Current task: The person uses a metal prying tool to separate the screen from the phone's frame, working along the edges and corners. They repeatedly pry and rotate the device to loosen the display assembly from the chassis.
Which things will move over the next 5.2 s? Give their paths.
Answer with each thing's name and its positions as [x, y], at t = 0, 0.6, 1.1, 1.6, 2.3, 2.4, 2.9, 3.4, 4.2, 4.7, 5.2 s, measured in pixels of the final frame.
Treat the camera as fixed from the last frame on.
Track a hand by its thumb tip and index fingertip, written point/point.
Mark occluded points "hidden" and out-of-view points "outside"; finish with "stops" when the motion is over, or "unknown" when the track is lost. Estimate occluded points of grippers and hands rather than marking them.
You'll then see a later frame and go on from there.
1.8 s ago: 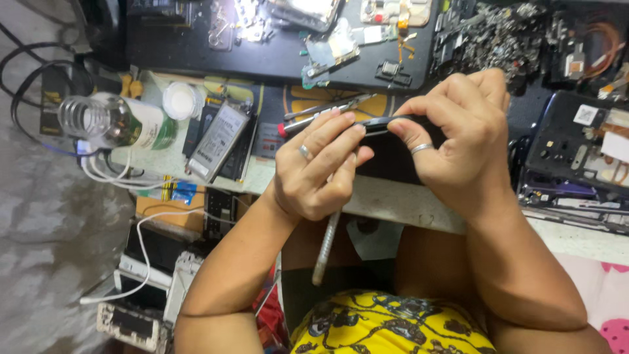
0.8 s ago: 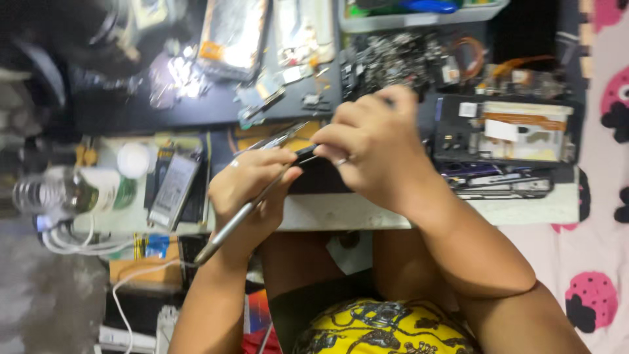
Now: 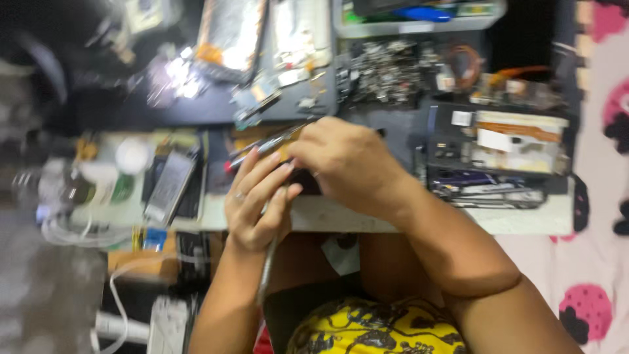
black smartphone: [307, 177] [304, 166] [299, 167] [327, 163] [322, 165] [321, 165] [320, 167] [321, 168] stops
metal prying tool with ribbed handle: [270, 251] [247, 255] [255, 257] [235, 255] [248, 256] [244, 253] [261, 253] [244, 257] [243, 255] [197, 241] [245, 254]
left hand: [301, 183]/[284, 191] [281, 189]/[262, 197] [274, 190]/[255, 202] [274, 199]/[252, 201] [266, 202]/[245, 210] [264, 201]/[242, 210] [267, 194]/[249, 208] [264, 194]/[243, 208] [255, 186]/[249, 195] [253, 190]/[231, 200] [257, 190]/[243, 208]
right hand: [308, 161]/[293, 151] [296, 161]/[294, 157] [295, 161]/[295, 157] [274, 182]/[276, 172] [272, 178]/[274, 172] [271, 178]/[273, 172] [272, 180]/[275, 174] [270, 179]/[277, 172] [274, 175]/[279, 170] [272, 178]/[283, 177] [270, 172]/[278, 171]

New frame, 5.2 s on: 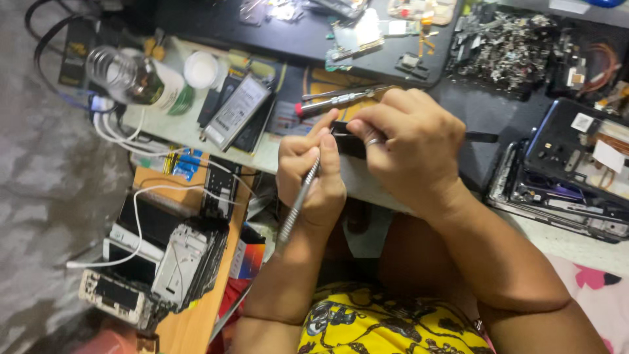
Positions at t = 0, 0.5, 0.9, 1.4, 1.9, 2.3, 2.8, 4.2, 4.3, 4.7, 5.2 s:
black smartphone: [413, 136] [415, 137] [412, 133] [413, 133] [416, 134] [416, 137] [416, 135] [413, 138] [415, 138] [396, 143] [397, 139]
metal prying tool with ribbed handle: [301, 197] [281, 191] [295, 200] [285, 195] [265, 149] [305, 210] [276, 180] [312, 213] [291, 202] [274, 157] [317, 211]
left hand: [331, 137]/[314, 150] [334, 147]/[317, 133] [332, 150]/[316, 146] [336, 151]/[322, 145] [327, 146]/[322, 139] [342, 149]/[332, 147] [337, 147]/[328, 138] [333, 160]/[339, 151] [328, 150]/[335, 146] [333, 142]/[326, 133] [361, 163]/[363, 160]
right hand: [353, 121]/[363, 122] [353, 124]/[362, 124] [356, 121]/[365, 122] [360, 121]/[369, 122] [361, 126]/[368, 125] [359, 128]/[367, 128] [354, 130]/[366, 127] [367, 138]/[364, 126] [368, 137]/[365, 125] [409, 125]/[410, 119] [406, 124]/[411, 124]

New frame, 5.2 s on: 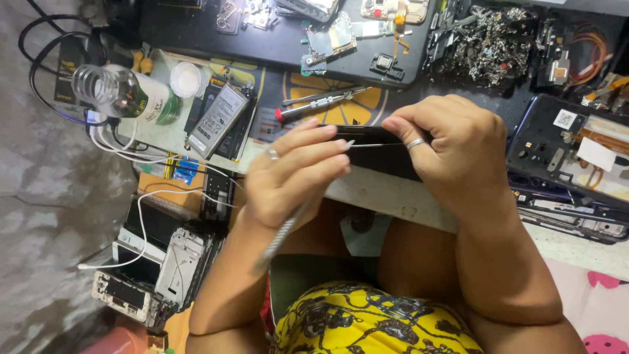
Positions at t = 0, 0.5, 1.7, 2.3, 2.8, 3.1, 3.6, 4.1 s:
black smartphone: [378, 138] [383, 140] [382, 137] [390, 142] [396, 142] [387, 141] [392, 141] [396, 138]
metal prying tool with ribbed handle: [296, 213] [319, 211] [309, 207] [300, 191] [303, 185] [296, 188] [313, 199] [345, 215]
left hand: [341, 164]/[340, 161] [354, 156]/[362, 153] [359, 157]/[361, 155] [359, 153]/[358, 148] [371, 154]/[366, 146] [363, 154]/[362, 149] [367, 157]/[372, 150] [377, 164]/[386, 155]
right hand: [388, 122]/[394, 121] [385, 122]/[393, 123] [399, 134]/[418, 123] [398, 136]/[419, 125] [390, 141]/[417, 127] [391, 139]/[415, 127] [393, 139]/[419, 127] [396, 138]/[419, 126]

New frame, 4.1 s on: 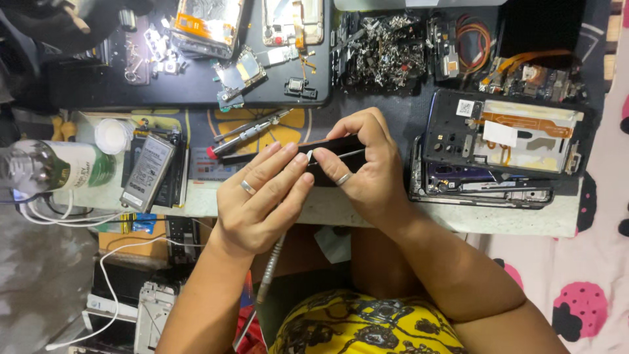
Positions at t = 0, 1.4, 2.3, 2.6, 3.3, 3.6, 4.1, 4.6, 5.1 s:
black smartphone: [316, 153] [294, 150] [292, 149] [293, 148] [287, 153] stops
metal prying tool with ribbed handle: [279, 241] [290, 236] [305, 231] [294, 220] [316, 232] [325, 232] [308, 223] [319, 227] [318, 229]
left hand: [302, 184]/[306, 174] [318, 176]/[322, 166] [327, 175]/[337, 158] [325, 162]/[336, 155] [340, 177]/[345, 162] [343, 172]/[346, 162] [339, 161]/[344, 154] [345, 175]/[352, 156] [345, 171]/[348, 161]
right hand: [319, 153]/[338, 137] [341, 148]/[349, 131] [348, 148]/[345, 132] [352, 149]/[347, 133] [357, 144]/[340, 129] [359, 142]/[342, 129] [361, 147]/[338, 133] [362, 140]/[338, 123] [366, 141]/[338, 121]

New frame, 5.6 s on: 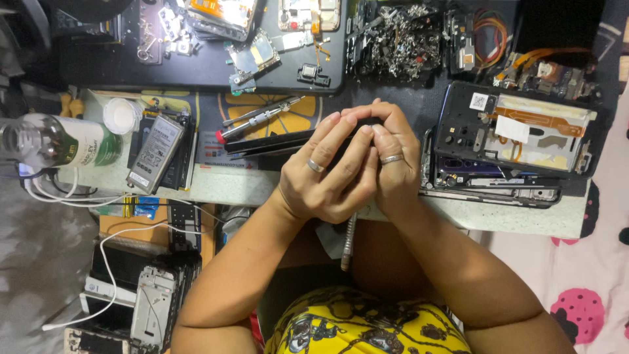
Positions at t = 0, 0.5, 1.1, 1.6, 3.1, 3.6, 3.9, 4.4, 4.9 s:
black smartphone: [303, 141] [302, 141] [301, 139] [303, 140] [295, 159] [284, 144] [275, 154] [259, 153] [301, 145]
metal prying tool with ribbed handle: [352, 218] [349, 217] [333, 211] [316, 157] [200, 129] [191, 102] [185, 95] [200, 90] [321, 44]
left hand: [364, 158]/[371, 149] [368, 153]/[372, 148] [366, 147]/[371, 135] [366, 134]/[360, 130] [227, 144]/[227, 140] [214, 138]/[218, 141] [212, 132]/[218, 135] [225, 120]/[224, 130] [290, 102]/[273, 94]
right hand: [381, 127]/[356, 116] [381, 127]/[358, 118] [388, 122]/[361, 112] [386, 120]/[361, 113] [366, 99]/[357, 96] [348, 112]/[332, 98] [290, 209]/[275, 129] [237, 195]/[263, 106] [243, 166]/[302, 83]

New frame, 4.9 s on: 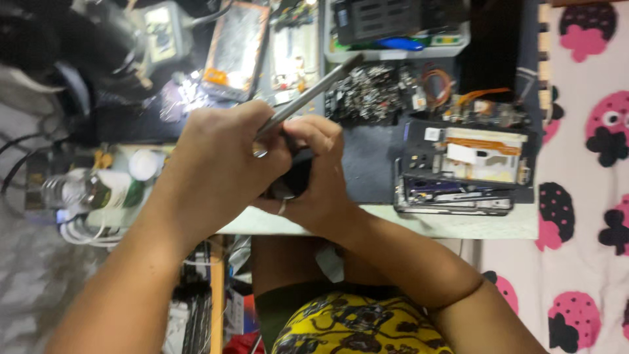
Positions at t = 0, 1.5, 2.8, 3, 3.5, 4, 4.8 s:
black smartphone: [293, 175] [279, 179] [296, 162] [298, 159] [299, 155] [303, 152] [297, 151]
metal prying tool with ribbed handle: [303, 100] [273, 165] [202, 235] [207, 237] [267, 264] [247, 246] [248, 258]
left hand: [282, 142]/[269, 137] [245, 190]/[247, 172] [273, 186]/[255, 174] [273, 187]/[259, 177] [277, 191]/[275, 183] [272, 181]/[279, 163] [278, 180]/[271, 183]
right hand: [246, 196]/[290, 128] [252, 194]/[270, 146] [265, 180]/[308, 145] [266, 176]/[309, 144] [279, 158]/[310, 144] [270, 166]/[308, 141] [262, 171]/[309, 144]

